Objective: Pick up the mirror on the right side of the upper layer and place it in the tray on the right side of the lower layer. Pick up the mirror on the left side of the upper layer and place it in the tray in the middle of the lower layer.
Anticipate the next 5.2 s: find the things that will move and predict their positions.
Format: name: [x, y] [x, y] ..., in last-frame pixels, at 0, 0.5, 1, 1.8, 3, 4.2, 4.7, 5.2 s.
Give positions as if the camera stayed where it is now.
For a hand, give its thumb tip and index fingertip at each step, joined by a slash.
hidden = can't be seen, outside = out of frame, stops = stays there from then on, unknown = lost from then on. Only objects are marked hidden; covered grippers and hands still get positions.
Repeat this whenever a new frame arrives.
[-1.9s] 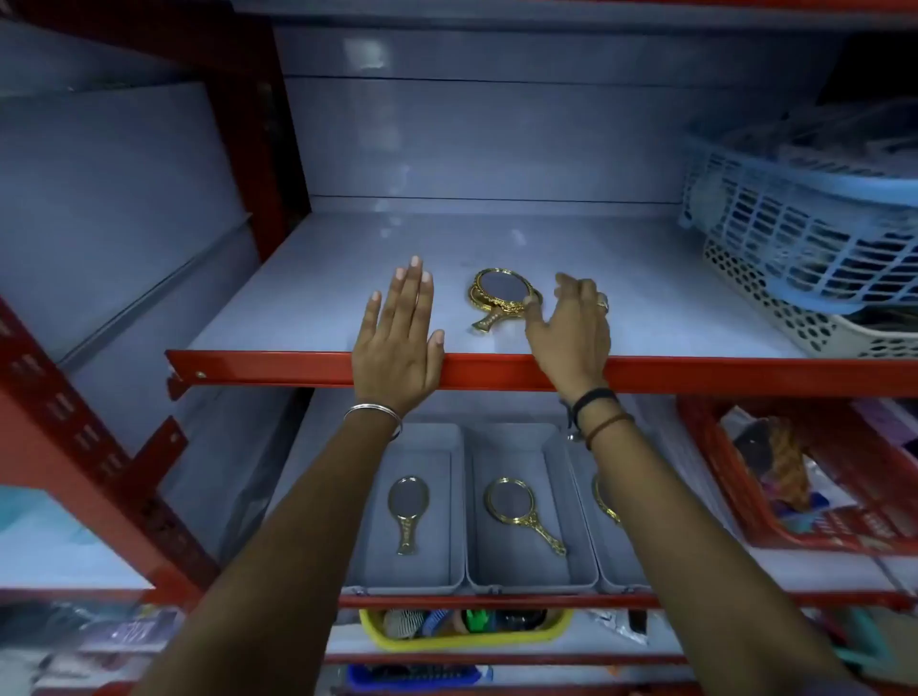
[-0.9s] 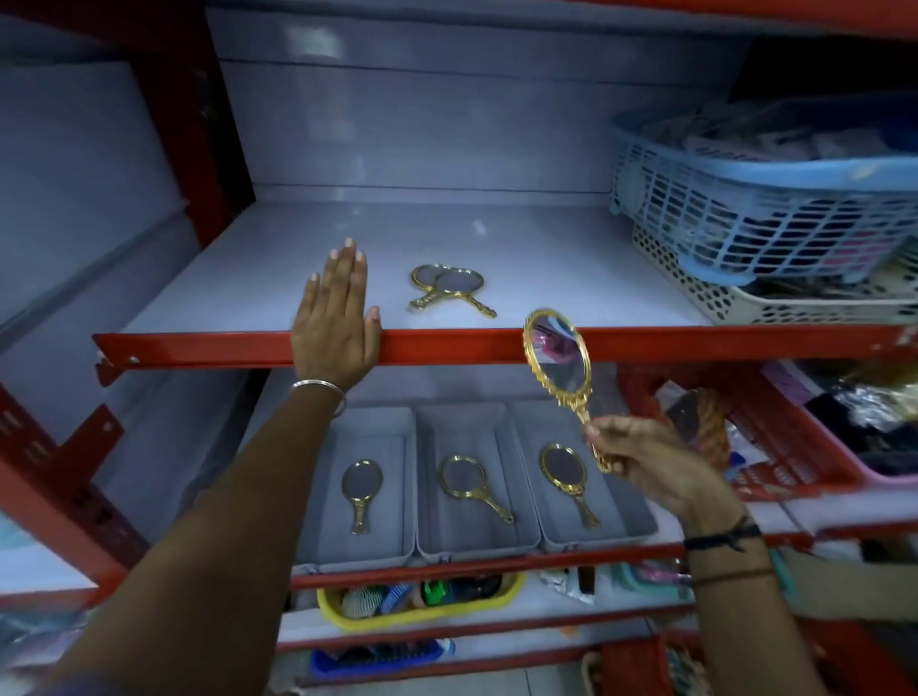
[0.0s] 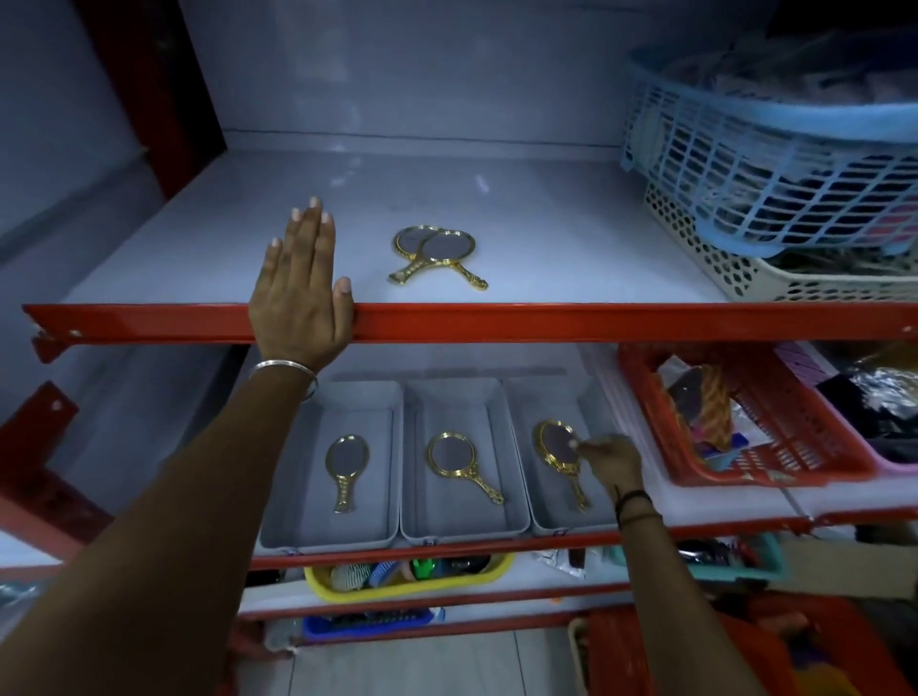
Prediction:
small gold oval hand mirror: [412, 247] [412, 247] [438, 230] [355, 467] [342, 462] stops
round gold hand mirror: [450, 251] [450, 251] [450, 251] [450, 251] [433, 244] [457, 442] [458, 445] [467, 448]
left hand: [339, 272]/[315, 213] [339, 275]/[320, 218] [337, 275]/[319, 216] [340, 275]/[326, 214] [335, 278]/[323, 223] [335, 273]/[319, 215] [336, 274]/[319, 216] [337, 370]/[322, 316]
right hand: [570, 446]/[584, 457] [394, 224]/[427, 255] [423, 247]/[434, 252] [361, 502]/[362, 508] [461, 263]/[492, 264] [473, 485]/[476, 495] [471, 470]/[479, 479] [395, 442]/[394, 438]

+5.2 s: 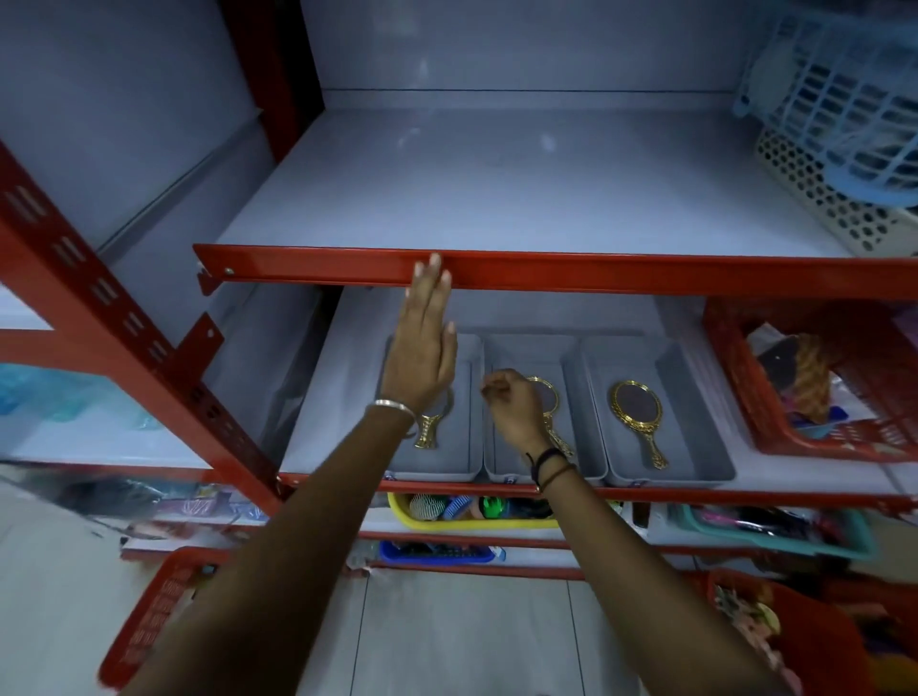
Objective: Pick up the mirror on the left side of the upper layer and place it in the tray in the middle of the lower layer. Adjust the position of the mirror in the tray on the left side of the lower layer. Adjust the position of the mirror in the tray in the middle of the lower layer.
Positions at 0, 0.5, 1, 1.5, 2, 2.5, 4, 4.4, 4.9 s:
left hand: [445, 316]/[435, 265] [400, 409]/[396, 396] [417, 419]/[420, 407] [417, 419]/[418, 401] [415, 410]/[415, 400] [414, 411]/[410, 403] [522, 424]/[518, 427] [513, 409]/[507, 404] [514, 409]/[510, 408]
right hand: [485, 390]/[483, 387] [452, 414]/[442, 416] [439, 415]/[434, 415] [423, 411]/[433, 404] [435, 410]/[439, 400] [441, 419]/[443, 409] [551, 427]/[549, 428] [556, 410]/[565, 399] [553, 413]/[553, 402]

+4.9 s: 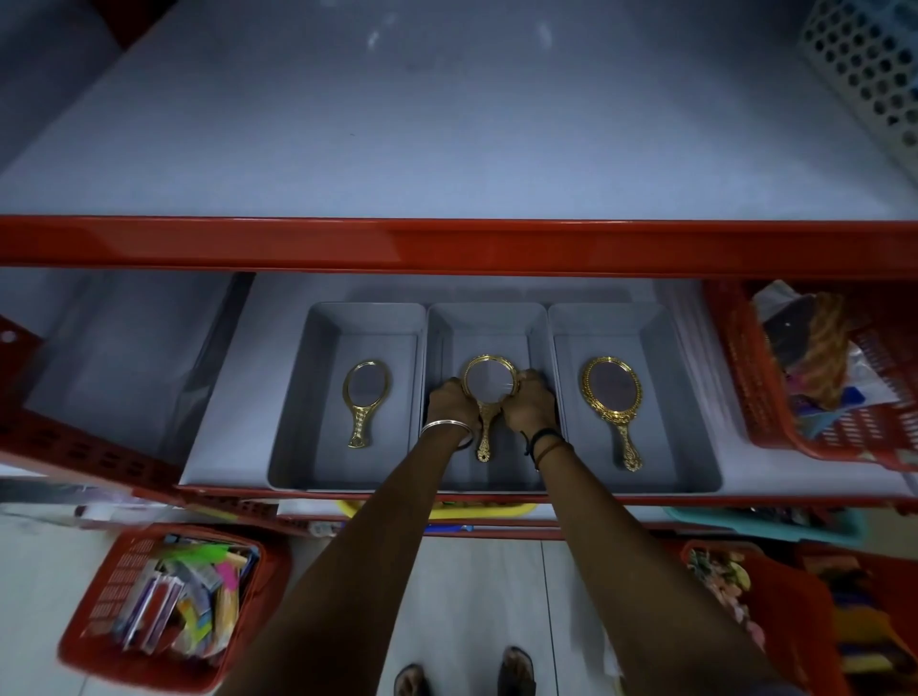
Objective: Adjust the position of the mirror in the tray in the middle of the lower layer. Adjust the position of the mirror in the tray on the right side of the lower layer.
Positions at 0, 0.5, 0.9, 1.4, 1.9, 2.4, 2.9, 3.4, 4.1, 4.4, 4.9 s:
round gold hand mirror: [485, 414] [497, 431] hidden hidden hidden hidden hidden hidden hidden hidden hidden
left hand: [463, 398]/[461, 395] [460, 403]/[458, 393] [463, 393]/[462, 379] [464, 394]/[461, 382] [471, 408]/[463, 384] [456, 393]/[450, 384] [571, 378]/[576, 377] [615, 405]/[591, 394] [612, 403]/[598, 391] [611, 404]/[599, 392] [604, 404]/[599, 398]
right hand: [511, 401]/[513, 385] [515, 394]/[511, 382] [520, 392]/[513, 380] [521, 395]/[516, 384] [521, 394]/[516, 382] [523, 370]/[524, 373] [642, 385]/[627, 380] [636, 397]/[634, 384] [642, 398]/[634, 383] [641, 396]/[635, 391] [637, 393]/[635, 391]

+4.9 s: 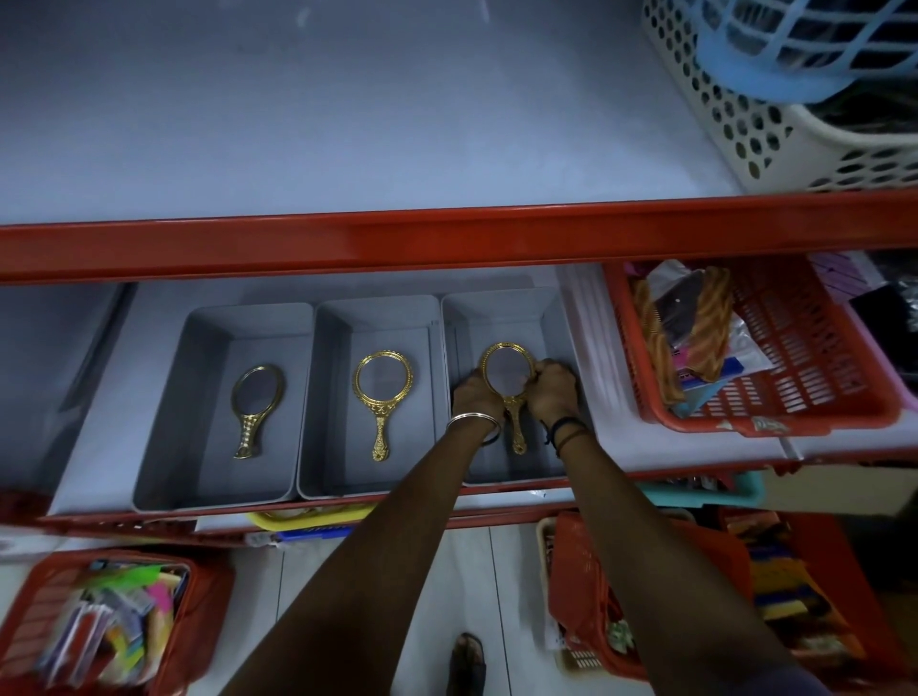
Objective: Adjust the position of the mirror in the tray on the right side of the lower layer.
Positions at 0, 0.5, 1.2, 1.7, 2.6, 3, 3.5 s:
left hand: [496, 393]/[495, 386] [498, 396]/[493, 390] [359, 395]/[363, 380] [341, 403]/[336, 376] [355, 398]/[363, 385] [353, 401]/[362, 384] [347, 397]/[340, 371]
right hand: [534, 379]/[535, 376] [521, 376]/[529, 381] [416, 397]/[409, 380] [389, 396]/[427, 369] [399, 392]/[403, 366] [402, 388]/[407, 366] [385, 376]/[408, 351]

